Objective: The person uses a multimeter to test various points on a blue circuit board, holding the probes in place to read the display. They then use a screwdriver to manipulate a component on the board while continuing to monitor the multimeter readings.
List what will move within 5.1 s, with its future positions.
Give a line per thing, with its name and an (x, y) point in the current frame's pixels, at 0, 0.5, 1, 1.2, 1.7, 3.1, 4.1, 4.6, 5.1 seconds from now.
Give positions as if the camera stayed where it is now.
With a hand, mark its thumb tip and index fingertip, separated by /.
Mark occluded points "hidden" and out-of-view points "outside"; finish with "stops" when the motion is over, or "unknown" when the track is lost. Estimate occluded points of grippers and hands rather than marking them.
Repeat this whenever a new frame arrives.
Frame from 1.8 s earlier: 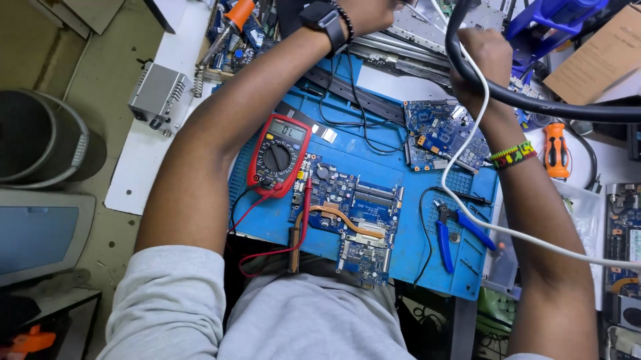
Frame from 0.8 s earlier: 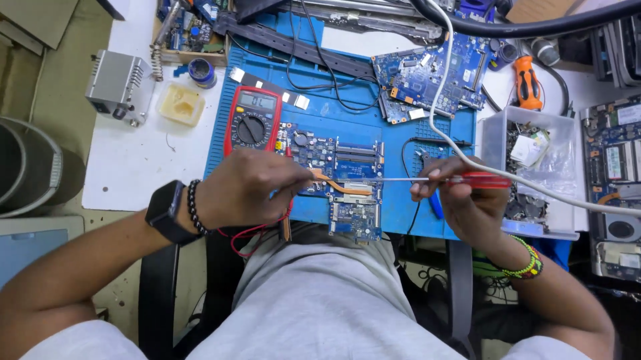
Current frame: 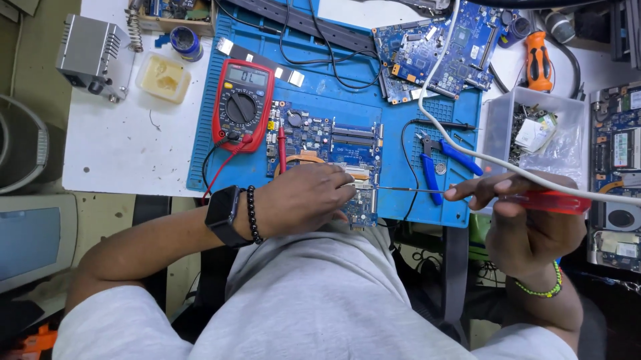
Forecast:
long screwdriver with red handle: (481, 196) (471, 188) (470, 189) (469, 190) (468, 193) (469, 189) (472, 191) (462, 208) (484, 232)
left hand: (350, 222)/(341, 202) (345, 221)/(337, 202) (344, 220)/(336, 199) (344, 218)/(335, 200) (343, 216)/(334, 198) (342, 215)/(334, 197) (328, 190)/(324, 193) (319, 191)/(320, 193) (319, 188)/(312, 197)
right hand: (502, 205)/(500, 191) (496, 194)/(495, 179) (494, 195)/(491, 184) (494, 195)/(492, 184) (494, 200)/(490, 187) (494, 194)/(490, 183) (497, 196)/(497, 180) (530, 237)/(492, 229) (546, 273)/(530, 246)

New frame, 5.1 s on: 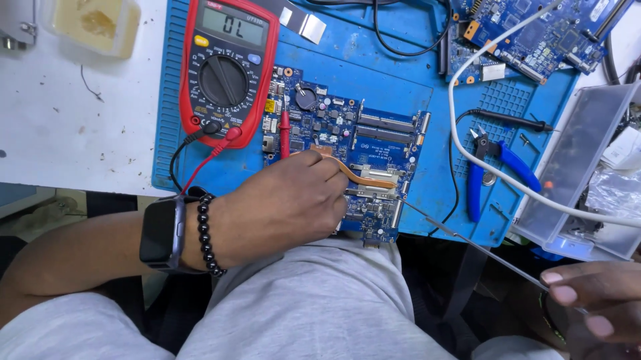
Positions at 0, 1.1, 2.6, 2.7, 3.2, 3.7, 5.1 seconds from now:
long screwdriver with red handle: (531, 279) (503, 266) (475, 254) (474, 253) (467, 250) (485, 285) outside
left hand: (332, 198)/(321, 209) (328, 200)/(344, 188) (321, 201)/(325, 197) (323, 200)/(323, 198) (324, 199)/(323, 198) (328, 201)/(325, 199) (360, 208)/(402, 230)
right hand: (603, 358)/(593, 322) (558, 323)/(522, 260) (532, 284)/(524, 292) (548, 299)/(522, 292) (555, 309)/(517, 290) (482, 285)/(441, 258) outside

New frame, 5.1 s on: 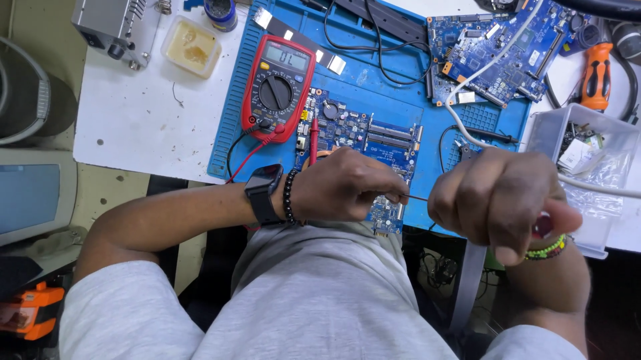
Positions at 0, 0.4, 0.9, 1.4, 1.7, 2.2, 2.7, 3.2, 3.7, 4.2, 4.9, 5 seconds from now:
long screwdriver with red handle: (471, 211) (464, 202) (475, 225) (464, 205) (457, 212) (455, 211) (456, 205) (475, 197) (458, 199) (459, 209) (458, 201) (461, 194)
left hand: (371, 186)/(405, 198) (374, 184)/(402, 194) (382, 189)/(402, 197) (376, 192)/(413, 203) (378, 192)/(412, 208) (374, 192)/(406, 210) (371, 189)/(411, 201) (378, 191)/(416, 194) (415, 209)/(435, 197) (426, 214)/(453, 205) (425, 216)/(456, 199) (424, 204)/(449, 198)
right hand: (569, 224)/(501, 260) (495, 221)/(525, 174) (538, 253)/(484, 239) (537, 252)/(495, 188) (524, 232)/(502, 233) (500, 227)/(498, 239) (542, 255)/(498, 247) (522, 215)/(502, 193) (485, 263)/(503, 209) (547, 242)/(485, 212) (514, 217)/(505, 209) (536, 206)/(520, 214)

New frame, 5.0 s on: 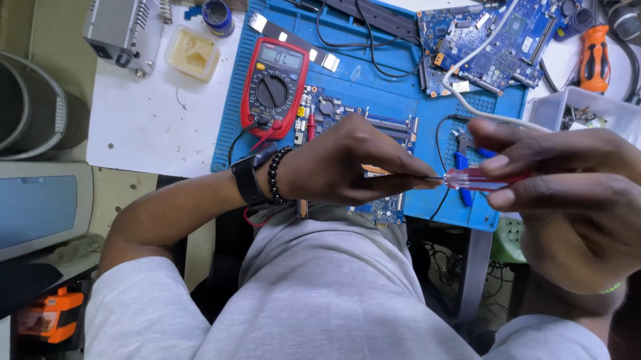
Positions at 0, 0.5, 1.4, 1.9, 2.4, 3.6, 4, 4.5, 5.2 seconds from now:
long screwdriver with red handle: (453, 179) (447, 179) (460, 176) (470, 173) (545, 175) (623, 262) (634, 260) outside (579, 244)
left hand: (419, 192)/(442, 184) (430, 209)/(404, 185) (416, 199)/(426, 180) (412, 201)/(429, 158) (384, 181)/(411, 163) (409, 193)/(456, 199) (462, 193)/(496, 209) (468, 179)/(490, 189) (361, 183)/(374, 177)
right hand: (524, 186)/(510, 195) (472, 193)/(496, 187) (474, 202)/(517, 150) (477, 161)/(535, 130) (595, 162)/outside outside outside outside outside/(599, 246)

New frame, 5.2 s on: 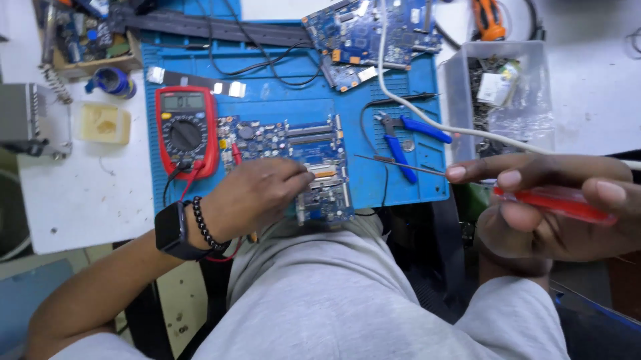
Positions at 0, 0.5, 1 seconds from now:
long screwdriver with red handle: (486, 186) (418, 150) (396, 140)
right hand: (560, 188)/(502, 183) (461, 141)/(498, 109) (433, 119)/(466, 109)

